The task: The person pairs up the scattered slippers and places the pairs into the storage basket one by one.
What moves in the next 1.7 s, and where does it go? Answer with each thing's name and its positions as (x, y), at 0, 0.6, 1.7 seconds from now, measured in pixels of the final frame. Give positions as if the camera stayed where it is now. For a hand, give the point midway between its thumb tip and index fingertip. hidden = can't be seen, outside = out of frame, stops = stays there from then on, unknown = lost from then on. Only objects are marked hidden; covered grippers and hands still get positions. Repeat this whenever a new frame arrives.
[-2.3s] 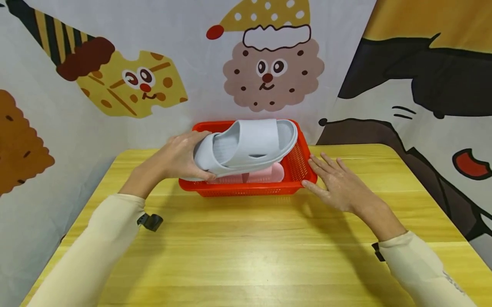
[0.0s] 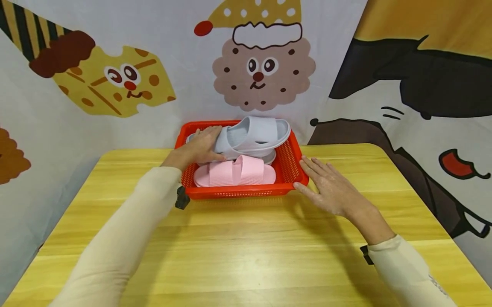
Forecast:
left hand: (225, 142) (225, 142) (210, 160)

